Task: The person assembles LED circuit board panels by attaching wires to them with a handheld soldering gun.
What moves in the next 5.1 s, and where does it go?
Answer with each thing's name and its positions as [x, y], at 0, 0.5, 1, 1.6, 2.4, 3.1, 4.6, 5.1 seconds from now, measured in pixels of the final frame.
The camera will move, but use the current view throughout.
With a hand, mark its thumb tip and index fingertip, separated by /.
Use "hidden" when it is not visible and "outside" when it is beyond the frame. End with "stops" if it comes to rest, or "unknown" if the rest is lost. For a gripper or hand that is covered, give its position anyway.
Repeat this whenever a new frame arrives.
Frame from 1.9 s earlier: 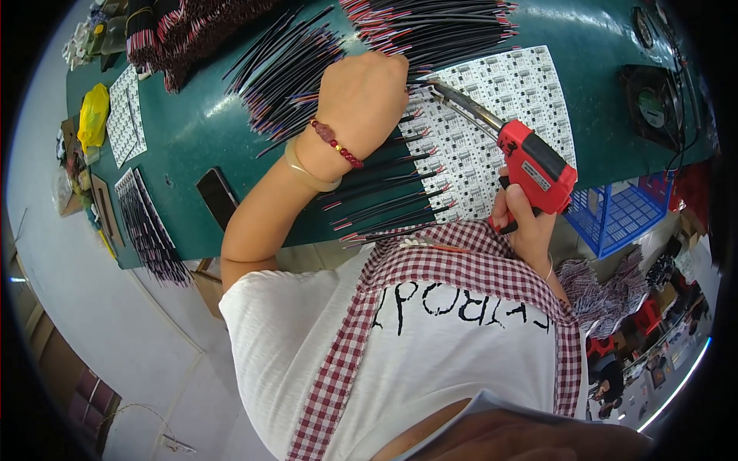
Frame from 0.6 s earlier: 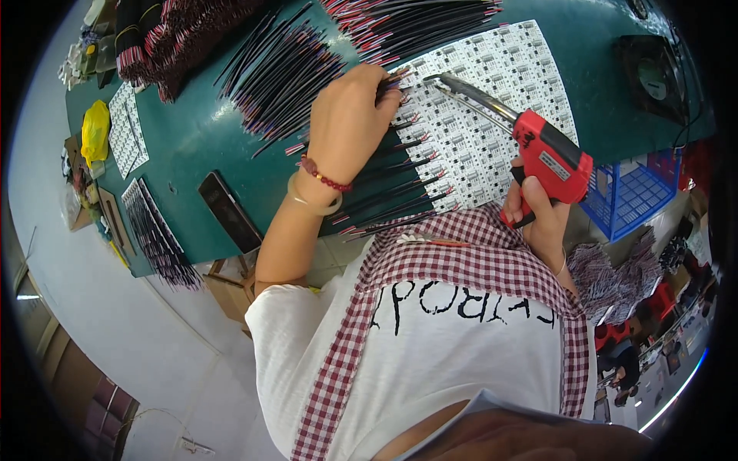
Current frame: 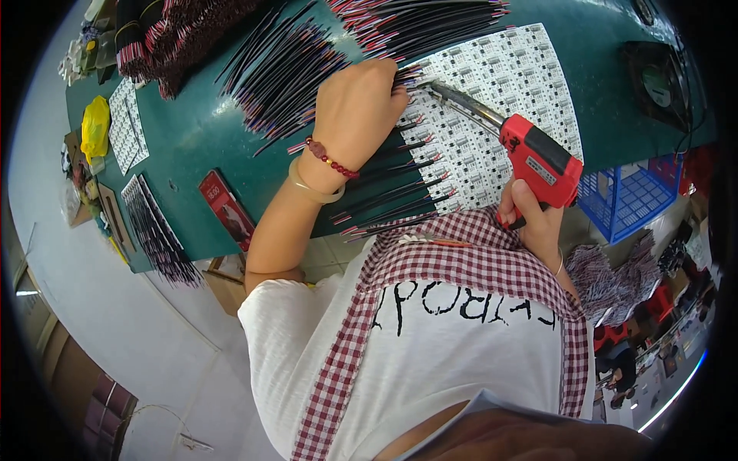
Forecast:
red soldering gun: [537, 159] [539, 165] [549, 169] [541, 168] [548, 173] [539, 169] [573, 175] [592, 164]
small bunch of black wires: [405, 78] [413, 79] [413, 79] [418, 81] [421, 83] [422, 81] [427, 86] [418, 76]
left hand: [399, 89]/[385, 84] [401, 89]/[390, 87] [405, 86]/[389, 83] [412, 94]/[395, 88] [413, 96]/[396, 91] [412, 93]/[395, 89] [418, 97]/[406, 88] [405, 86]/[406, 73]
right hand: [513, 182]/[504, 175] [513, 188]/[507, 178] [522, 188]/[515, 171] [516, 189]/[509, 185] [521, 193]/[514, 176] [512, 190]/[508, 201] [550, 187]/[539, 201] [566, 179]/[563, 163]

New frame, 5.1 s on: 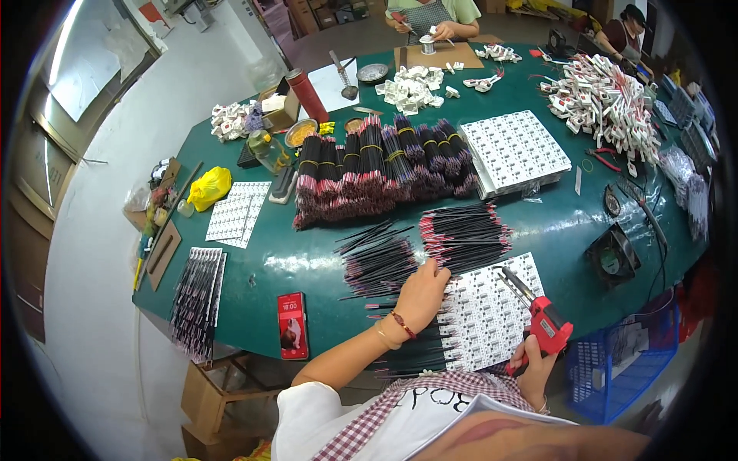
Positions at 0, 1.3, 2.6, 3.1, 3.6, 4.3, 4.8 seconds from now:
red soldering gun: [549, 324] [553, 324] [547, 325] [544, 334] [534, 343] [518, 345] [521, 347]
small bunch of black wires: [450, 280] [444, 309] [439, 306] [439, 309] [441, 297] [440, 300] [446, 297]
left hand: [441, 285]/[444, 277] [445, 313]/[444, 304] [442, 311]/[439, 303] [441, 313]/[437, 308] [443, 304]/[437, 300] [442, 303]/[430, 302] [443, 302]/[436, 297]
right hand: [531, 337]/[530, 330] [540, 334]/[535, 328] [532, 335]/[529, 327] [532, 343]/[525, 336] [521, 355]/[513, 349] [503, 358]/[497, 367] [503, 359]/[499, 373]

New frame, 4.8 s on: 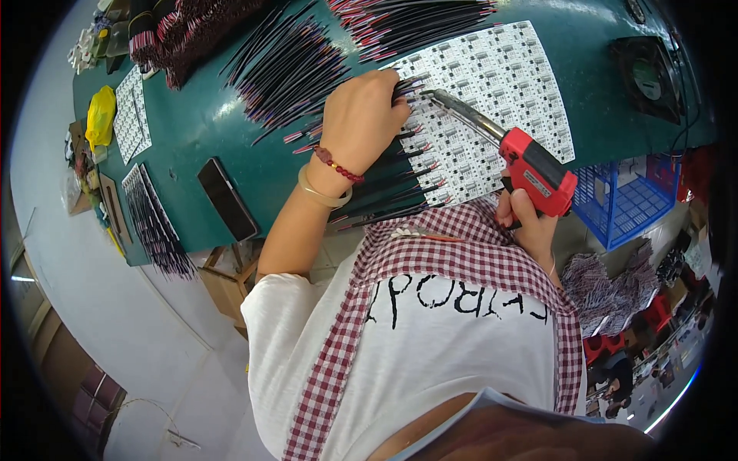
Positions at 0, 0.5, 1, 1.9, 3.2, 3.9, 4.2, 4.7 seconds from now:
red soldering gun: [536, 171] [528, 171] [535, 176] [527, 178] [549, 190] [554, 198] [540, 187] [539, 192]
small bunch of black wires: [405, 89] [407, 88] [407, 87] [416, 96] [417, 96] [402, 118] [412, 114] [421, 105]
left hand: [401, 98]/[388, 92] [399, 97]/[386, 95] [398, 97]/[386, 96] [408, 107]/[396, 96] [414, 104]/[398, 97] [411, 126]/[397, 124] [414, 123]/[400, 119] [417, 119]/[402, 112]
right hand: [511, 187]/[506, 207] [505, 188]/[500, 200] [510, 193]/[505, 209] [501, 199]/[498, 204] [524, 204]/[520, 177] [531, 214]/[525, 189] [515, 207]/[511, 205] [511, 209]/[510, 209]

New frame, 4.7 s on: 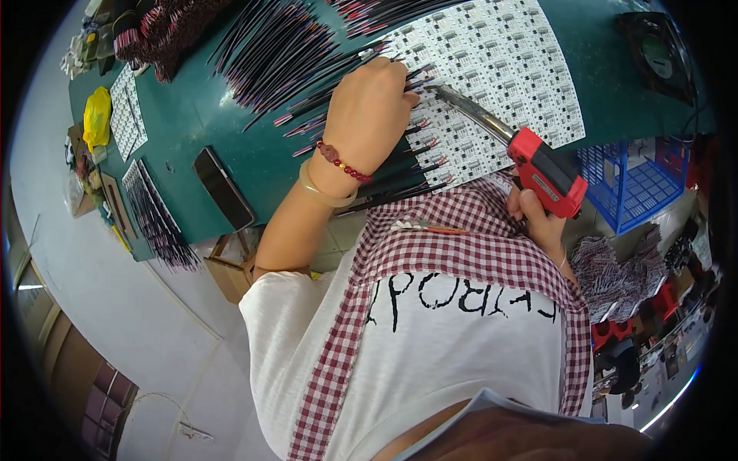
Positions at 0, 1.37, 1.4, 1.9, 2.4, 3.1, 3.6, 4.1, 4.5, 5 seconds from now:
red soldering gun: [545, 172] [548, 180] [548, 180] [541, 180] [540, 179] [580, 188] [575, 195] [552, 186] [547, 186] [547, 189]
small bunch of black wires: [415, 81] [417, 79] [417, 79] [424, 88] [426, 88] [417, 91] [409, 124] [413, 110] [418, 112] [419, 110]
left hand: [411, 97]/[395, 90] [412, 95]/[398, 87] [413, 95]/[398, 87] [415, 98]/[402, 91] [416, 96]/[403, 89] [413, 95]/[403, 89] [415, 123]/[407, 108] [415, 111]/[407, 112] stops
right hand: [516, 190]/[514, 189] [516, 200]/[516, 184] [516, 201]/[516, 184] [513, 201]/[514, 176] [510, 201]/[512, 177] [553, 203]/[545, 172] [546, 210]/[541, 189] [528, 206]/[526, 179] [519, 207]/[519, 192] [517, 209]/[518, 186]

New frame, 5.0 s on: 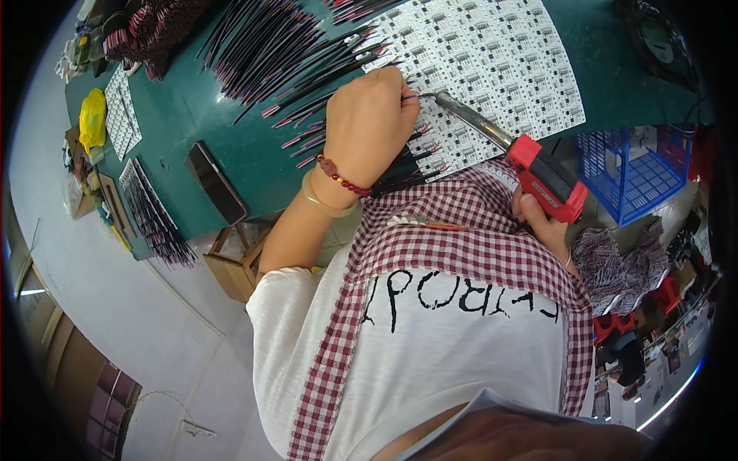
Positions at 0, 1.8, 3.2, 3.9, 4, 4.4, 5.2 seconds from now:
red soldering gun: [545, 177] [552, 177] [566, 179] [563, 176] [572, 178] [574, 181] [563, 187]
small bunch of black wires: [409, 97] [419, 105] [421, 105] [407, 102] [408, 104] [412, 112] [423, 109]
left hand: [406, 96]/[397, 97] [411, 105]/[401, 103] [411, 104]/[402, 101] [403, 108]/[394, 101] [375, 98]/[369, 89] [416, 126]/[407, 122] [420, 119]/[407, 119]
right hand: [515, 199]/[516, 175] [526, 200]/[523, 175] [541, 197]/[532, 174] [539, 196]/[532, 171] [547, 196]/[539, 171] [551, 201]/[542, 174] [536, 208]/[532, 190]

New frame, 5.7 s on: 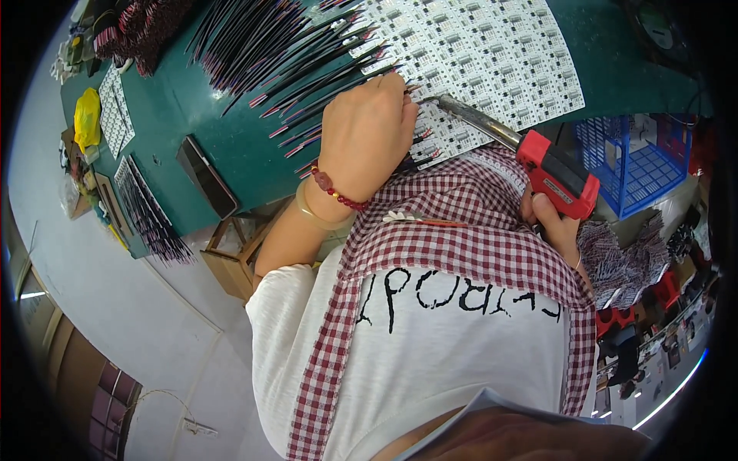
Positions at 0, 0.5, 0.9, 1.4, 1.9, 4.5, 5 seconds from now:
red soldering gun: [557, 174] [571, 171] [561, 169] [576, 173] [567, 176] [693, 201] [561, 186]
small bunch of black wires: [412, 93] [413, 90] [414, 90] [414, 90] [416, 91] [404, 114] [419, 120]
left hand: [411, 104]/[395, 105] [410, 103]/[396, 102] [410, 103]/[398, 101] [411, 103]/[395, 100] [410, 101]/[400, 98] [398, 131]/[386, 119] [407, 115]/[403, 112]
right hand: [530, 197]/[527, 179] [549, 193]/[535, 169] [539, 190]/[531, 191] [553, 194]/[538, 173] [545, 198]/[534, 174] [689, 206]/[677, 171] [541, 208]/[531, 178]

